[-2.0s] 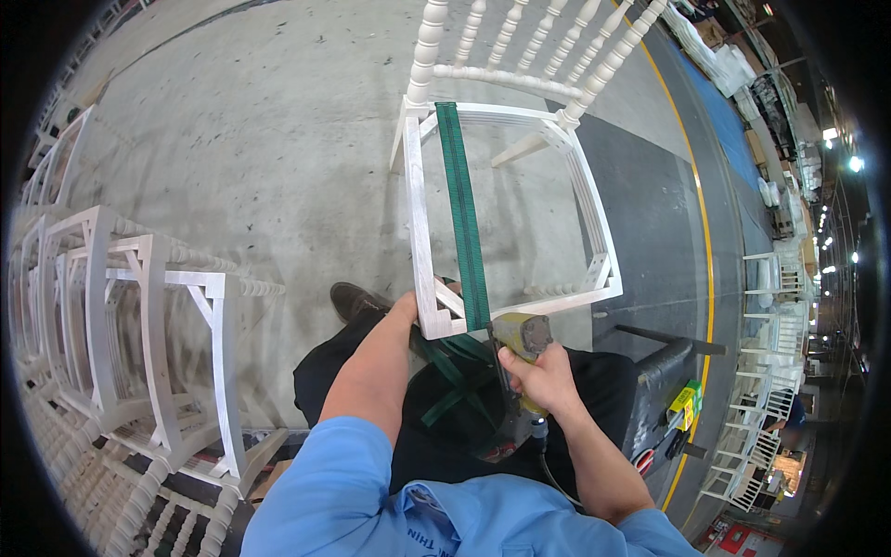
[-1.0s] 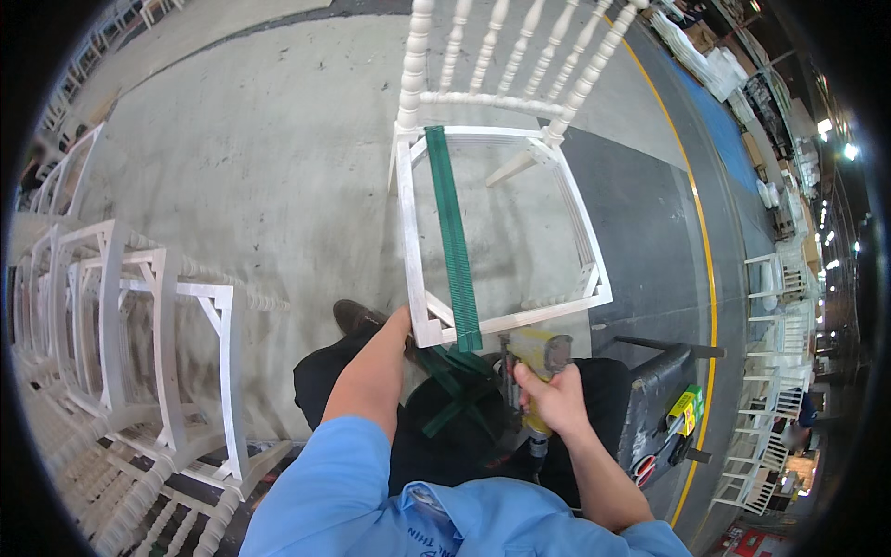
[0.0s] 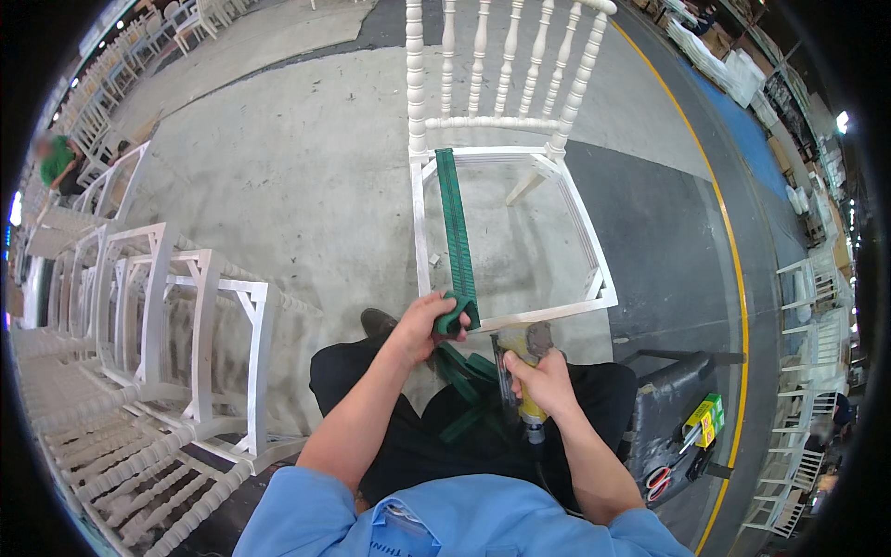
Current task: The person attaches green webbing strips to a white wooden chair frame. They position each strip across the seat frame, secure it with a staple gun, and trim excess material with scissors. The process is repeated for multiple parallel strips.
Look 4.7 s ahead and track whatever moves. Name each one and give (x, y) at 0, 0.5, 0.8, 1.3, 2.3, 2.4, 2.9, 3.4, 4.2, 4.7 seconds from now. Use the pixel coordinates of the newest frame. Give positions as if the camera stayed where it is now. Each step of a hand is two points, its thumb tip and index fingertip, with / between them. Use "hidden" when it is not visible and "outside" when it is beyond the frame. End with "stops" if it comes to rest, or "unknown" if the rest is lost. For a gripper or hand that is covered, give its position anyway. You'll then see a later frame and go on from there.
yellow pneumatic staple gun: (521, 362) (505, 349) (502, 348) (500, 351) (678, 418) stops
red and white scissors: (664, 476) (664, 476) (664, 476) (664, 476) (664, 476) (664, 476) (664, 498) (542, 347) (612, 357) (670, 475)
green webbing strip: (455, 237) (465, 238) (464, 237) (462, 237) (464, 251) (465, 250) (471, 244) (476, 235) stops
short green webbing offcut: hidden hidden hidden hidden hidden hidden hidden hidden (439, 312) (545, 328)
left hand: (457, 299)/(466, 304) (467, 282)/(475, 287) (467, 282)/(477, 286) (465, 278)/(472, 282) (418, 433)/(425, 430) (418, 415)/(425, 412) (437, 301)/(452, 301) (457, 288)/(467, 294) (420, 335)/(431, 323) (523, 349)/(533, 343)
right hand: (506, 356)/(510, 361) (486, 348)/(493, 351) (482, 348)/(489, 349) (488, 351)/(492, 355) (667, 456)/(670, 463) (660, 475)/(670, 478) (657, 493)/(670, 485) (541, 367)/(549, 335) (605, 370)/(617, 355) (659, 430)/(656, 425)

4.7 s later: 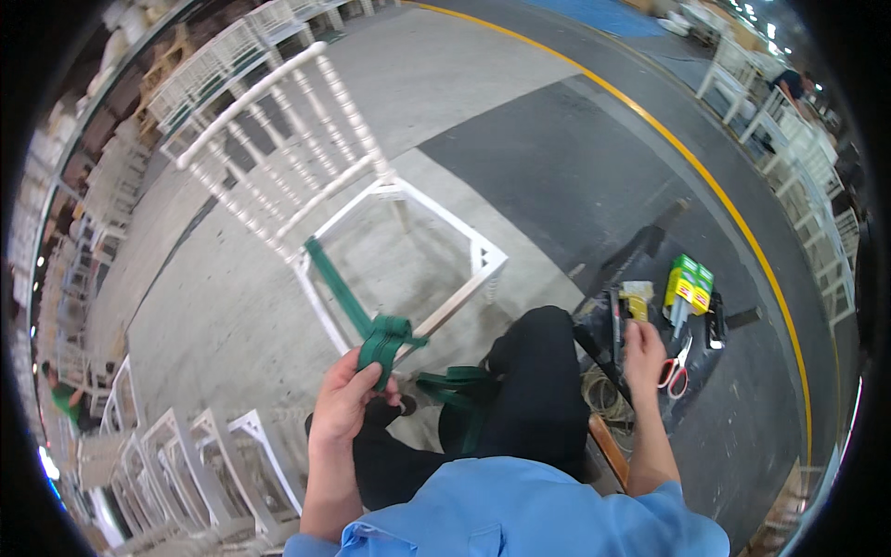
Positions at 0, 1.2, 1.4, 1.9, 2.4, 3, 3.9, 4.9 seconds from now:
short green webbing offcut: (384, 343) (371, 418) (383, 414) (388, 353) (403, 301) (414, 299) (408, 303) hidden
left hand: (374, 368)/(385, 358) (368, 437)/(373, 439) (369, 437)/(374, 439) (310, 408)/(320, 411) (330, 354)/(334, 362) (343, 350)/(345, 360) (336, 349)/(339, 359) (408, 388)/(411, 384)
right hand: (622, 333)/(618, 329) (397, 375)/(394, 385) (393, 381)/(387, 393) (459, 281)/(465, 287) (473, 233)/(487, 235) (477, 233)/(491, 236) (467, 238)/(479, 238) (691, 283)/(703, 274)

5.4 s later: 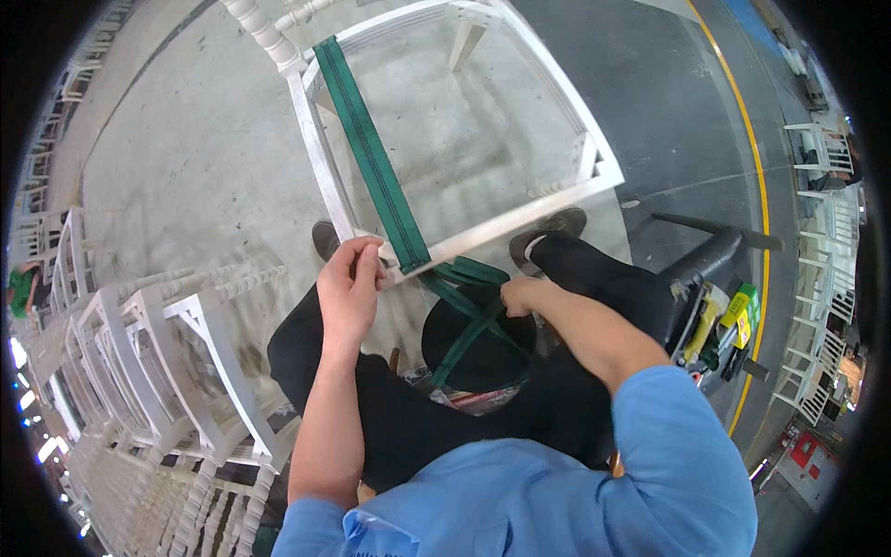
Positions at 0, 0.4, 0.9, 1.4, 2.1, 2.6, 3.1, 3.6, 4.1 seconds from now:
white wooden chair frame: (439, 118) (439, 118) (439, 118) (415, 61) (398, 107) stops
long green webbing strip: (473, 306) (474, 322) (462, 297) (463, 367) (504, 381) (566, 379) (616, 342) (543, 353) (545, 347)
left hand: (371, 247)/(381, 244) (360, 242)/(370, 245) (472, 338)/(467, 305) (479, 413)/(492, 392) (518, 430)/(536, 380) (482, 340)/(479, 290) (546, 384)/(529, 360) (548, 351)/(548, 346) (549, 349)/(541, 335)
right hand: (508, 308)/(509, 302) (480, 286)/(477, 272) (475, 306)/(466, 289) (466, 240)/(468, 214) (459, 360)/(441, 343) (656, 439)/(648, 401) (644, 384)/(624, 368) (574, 357)/(578, 335) (581, 345)/(584, 335)

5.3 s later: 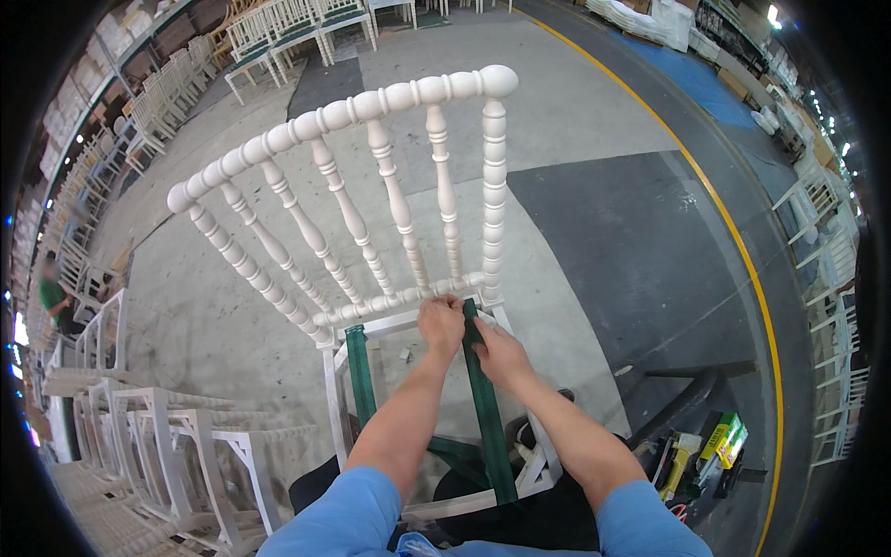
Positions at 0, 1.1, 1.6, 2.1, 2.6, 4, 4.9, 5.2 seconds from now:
yellow pneumatic staple gun: (678, 462) (678, 462) (681, 460) (628, 403) (484, 334) (473, 331) (476, 332) (481, 333)
left hand: (454, 300)/(451, 302) (447, 337)/(443, 309) (461, 332)/(459, 302) (462, 333)/(459, 301) (466, 334)/(465, 306) (475, 339)/(471, 338) stops
right hand: (475, 348)/(474, 320) (581, 367)/(579, 357) (670, 461)/(680, 454) (617, 379)/(619, 365) (467, 315)/(476, 317) (462, 313)/(467, 320) (466, 315)/(472, 321) (471, 316)/(476, 320)

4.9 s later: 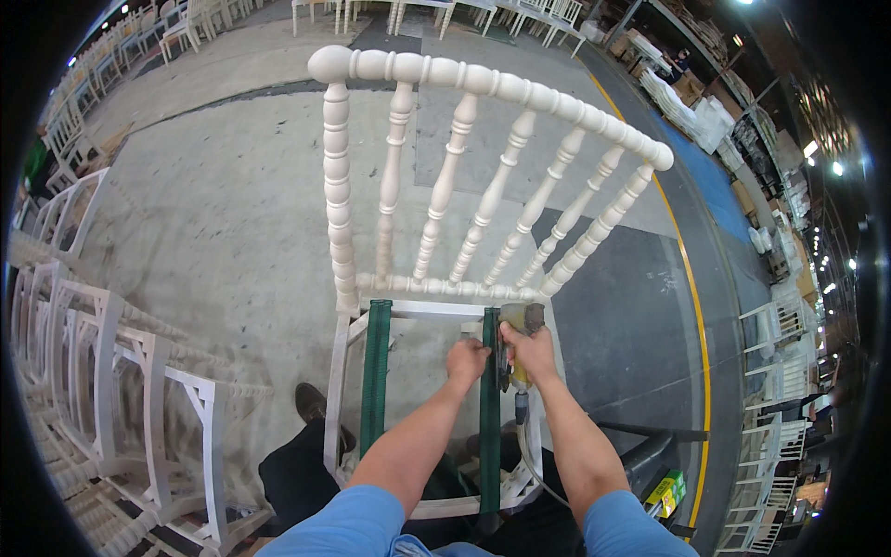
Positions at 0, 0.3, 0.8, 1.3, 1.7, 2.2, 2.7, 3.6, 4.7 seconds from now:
yellow pneumatic staple gun: (518, 343) (523, 345) (678, 477) (626, 497) (627, 488) (626, 491) (633, 493) stops
long green webbing strip: (490, 411) (492, 412) (488, 411) (481, 432) (476, 416) (473, 416) (469, 397) (485, 386) (464, 373)
left hand: (491, 349)/(483, 345) (494, 350)/(488, 352) (491, 441)/(499, 447) (473, 516)/(483, 493) (466, 496)/(475, 491) (468, 474)/(475, 472) (466, 473)/(473, 476) (499, 467)/(468, 448) (485, 469)/(448, 459)
right hand: (504, 323)/(504, 331) (508, 326)/(509, 331) (676, 454)/(671, 453) (640, 475)/(627, 476) (619, 492)/(626, 492) (617, 500)/(627, 496) (577, 469)/(570, 467) (475, 480)/(483, 480) (496, 455)/(471, 449)

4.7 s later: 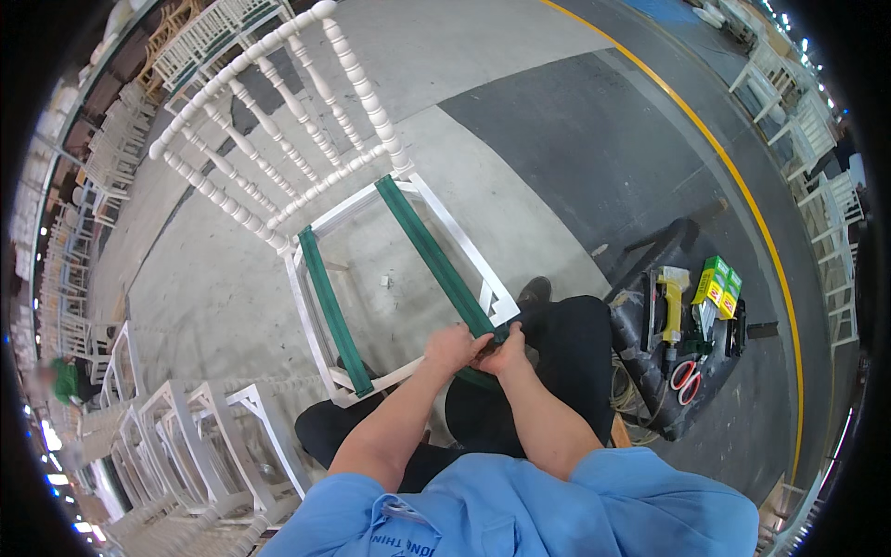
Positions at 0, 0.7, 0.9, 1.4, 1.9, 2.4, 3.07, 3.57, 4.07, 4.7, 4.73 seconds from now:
yellow pneumatic staple gun: (668, 302) (668, 302) (668, 302) (668, 302) (668, 302) (668, 302) (669, 278) (519, 291) stops
long green webbing strip: (434, 258) (439, 264) (427, 286) (414, 298) (432, 281) (415, 237) (434, 231) (446, 225) stops
left hand: (496, 335)/(464, 342) (497, 350)/(472, 345) (468, 325)/(474, 328) (486, 341)/(494, 345) (474, 313)/(478, 311) (453, 257)/(470, 254) (466, 254)/(486, 250) (479, 251)/(497, 246) (484, 251)/(500, 246) (480, 275)/(486, 281) (477, 281)/(481, 292)
right hand: (518, 320)/(484, 323) (518, 317)/(495, 316) (515, 323)/(494, 323) (509, 322)/(491, 324) (495, 322)/(480, 330) (584, 295)/(583, 296) (647, 284)/(656, 268) (500, 299)/(514, 295) (501, 303)/(515, 299) (494, 306)/(502, 303) (495, 302)/(502, 299)

